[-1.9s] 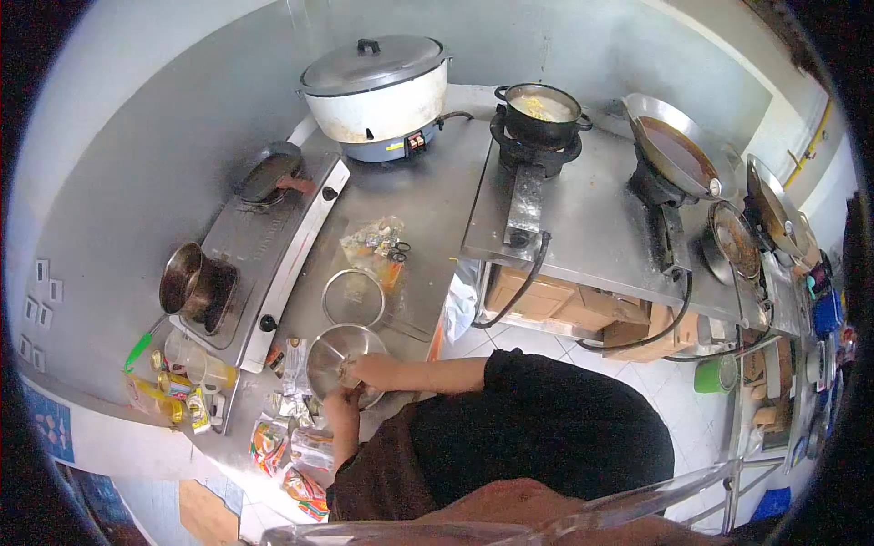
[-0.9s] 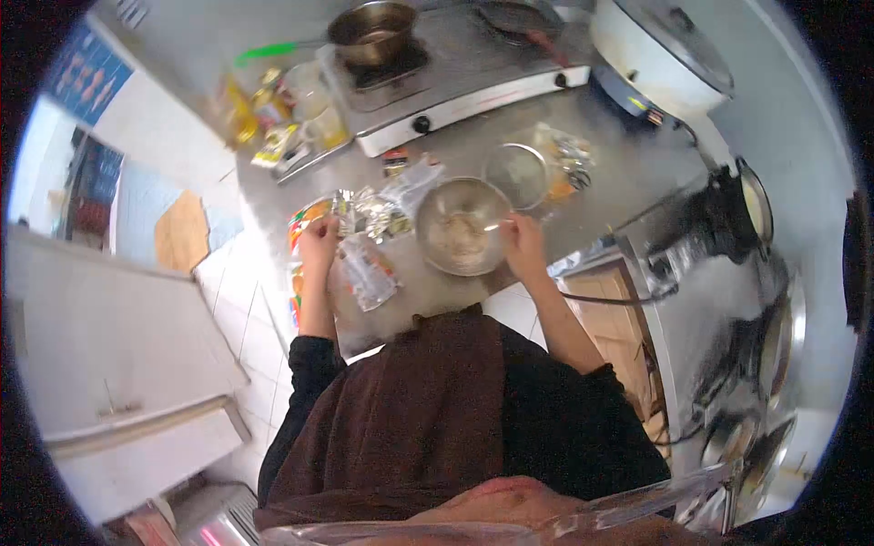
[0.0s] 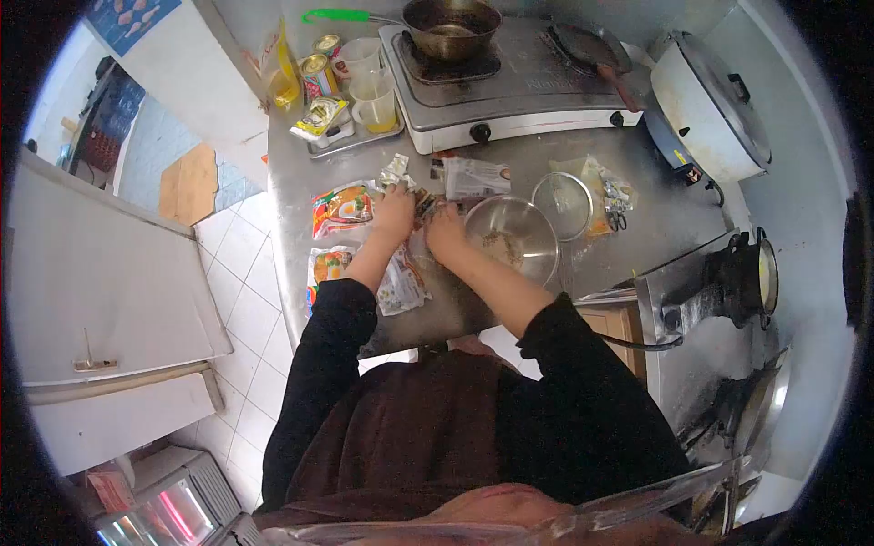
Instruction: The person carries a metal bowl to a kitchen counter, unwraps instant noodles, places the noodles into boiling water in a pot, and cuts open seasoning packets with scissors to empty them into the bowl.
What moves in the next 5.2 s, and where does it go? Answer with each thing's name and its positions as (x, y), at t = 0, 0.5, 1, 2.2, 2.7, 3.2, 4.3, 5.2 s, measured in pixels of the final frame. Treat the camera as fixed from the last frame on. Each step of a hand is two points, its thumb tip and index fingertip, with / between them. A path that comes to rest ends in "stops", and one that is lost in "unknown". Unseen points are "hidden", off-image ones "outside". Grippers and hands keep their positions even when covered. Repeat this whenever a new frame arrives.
orange and black sauce sachets: (425, 207) (422, 207) (487, 191) (611, 376) (631, 423) (587, 395) (496, 293) (626, 314)
left hand: (409, 212)/(410, 203) (413, 219)/(404, 210) (411, 201)/(405, 200) (613, 338)/(634, 351) (643, 430)/(644, 414) (572, 402)/(580, 379) (484, 302)/(494, 287) (620, 307)/(623, 291)
right hand: (433, 228)/(433, 220) (439, 199)/(446, 198) (501, 185)/(498, 177) (666, 360)/(670, 351) (644, 426)/(646, 414) (607, 393)/(608, 386) (624, 338)/(632, 327) (646, 317)/(637, 318)

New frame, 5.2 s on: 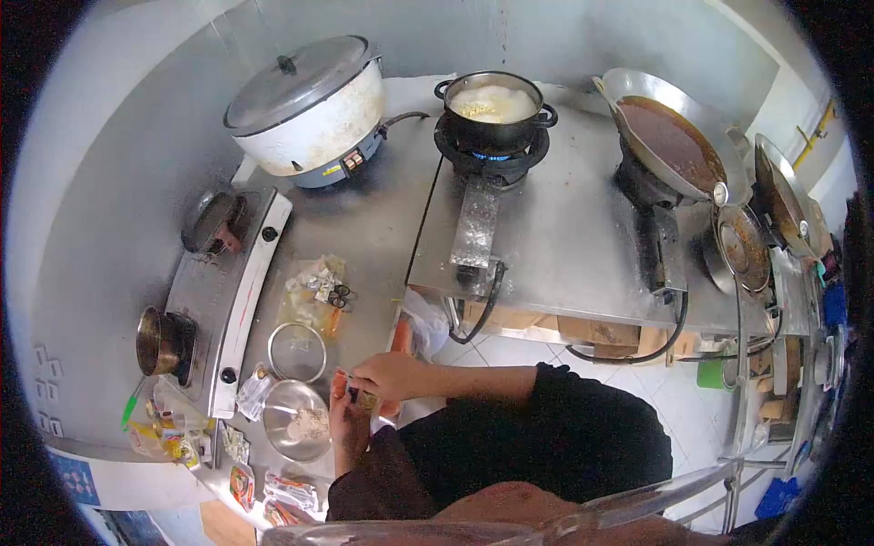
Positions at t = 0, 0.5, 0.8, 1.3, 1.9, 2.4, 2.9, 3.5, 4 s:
black-handled scissors: (336, 295) (336, 295) (336, 295) (336, 295) (336, 295) (336, 295) (336, 295) (321, 308) (311, 390)
orange and black sauce sachets: (355, 393) (353, 398) (330, 420) (279, 507) outside (262, 542) (261, 508) (257, 442) (256, 423)
left hand: (344, 396)/(345, 374) (338, 395)/(342, 373) (323, 414)/(325, 394) (280, 507)/(271, 487) outside outside/(252, 537) (254, 512)/(246, 499) (252, 449)/(247, 433) (255, 429)/(249, 413)
right hand: (355, 386)/(368, 381) (353, 394)/(363, 385) (329, 423)/(337, 412) (276, 514)/(282, 504) (293, 502)/(292, 492) (297, 511)/(286, 504) (334, 305)/(333, 296) (324, 310)/(321, 300) (310, 397)/(297, 380)

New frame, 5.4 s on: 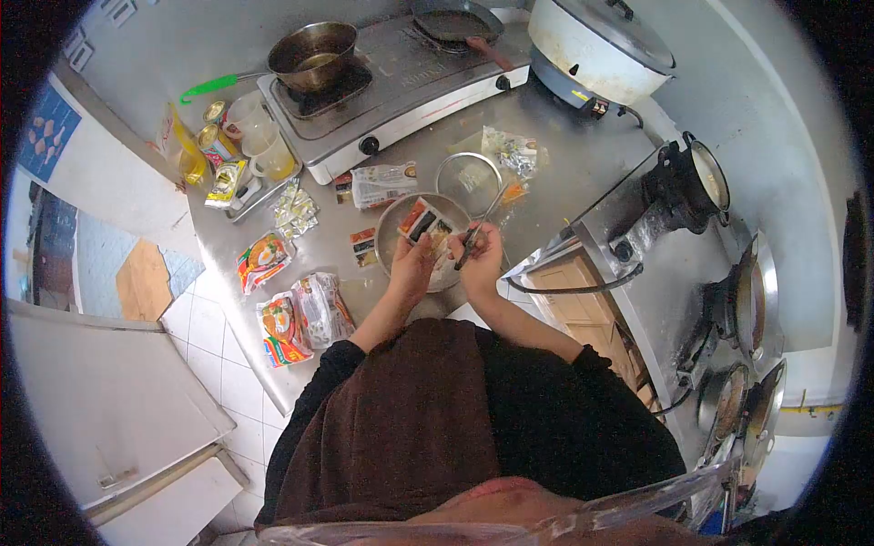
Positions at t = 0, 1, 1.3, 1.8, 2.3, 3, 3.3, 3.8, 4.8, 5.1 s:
black-handled scissors: (467, 247) (460, 259) (460, 257) (458, 258) (454, 257) (450, 245) (448, 240) (457, 243) (533, 165) (524, 159)
left hand: (425, 235)/(419, 213) (420, 231)/(415, 207) (417, 229)/(418, 210) (421, 232)/(418, 207) (420, 236)/(416, 215) (426, 238)/(422, 217) (422, 239)/(417, 217) (420, 240)/(418, 218) (413, 242)/(411, 235) (413, 244)/(412, 236)
right hand: (452, 239)/(470, 227) (454, 278)/(469, 256) (454, 278)/(470, 256) (454, 277)/(469, 258) (448, 273)/(468, 239) (443, 260)/(456, 217) (443, 258)/(442, 221) (451, 253)/(442, 222) (529, 172)/(532, 158) (523, 172)/(524, 166)

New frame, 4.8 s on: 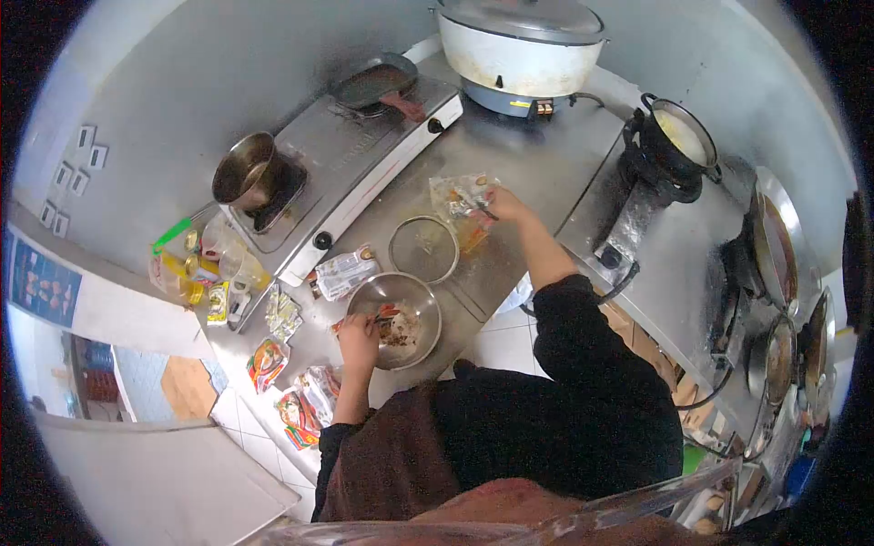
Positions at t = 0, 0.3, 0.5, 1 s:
right hand: (478, 214)/(480, 197) (470, 219)/(471, 211) (397, 313)/(391, 304) (387, 319)/(388, 313)

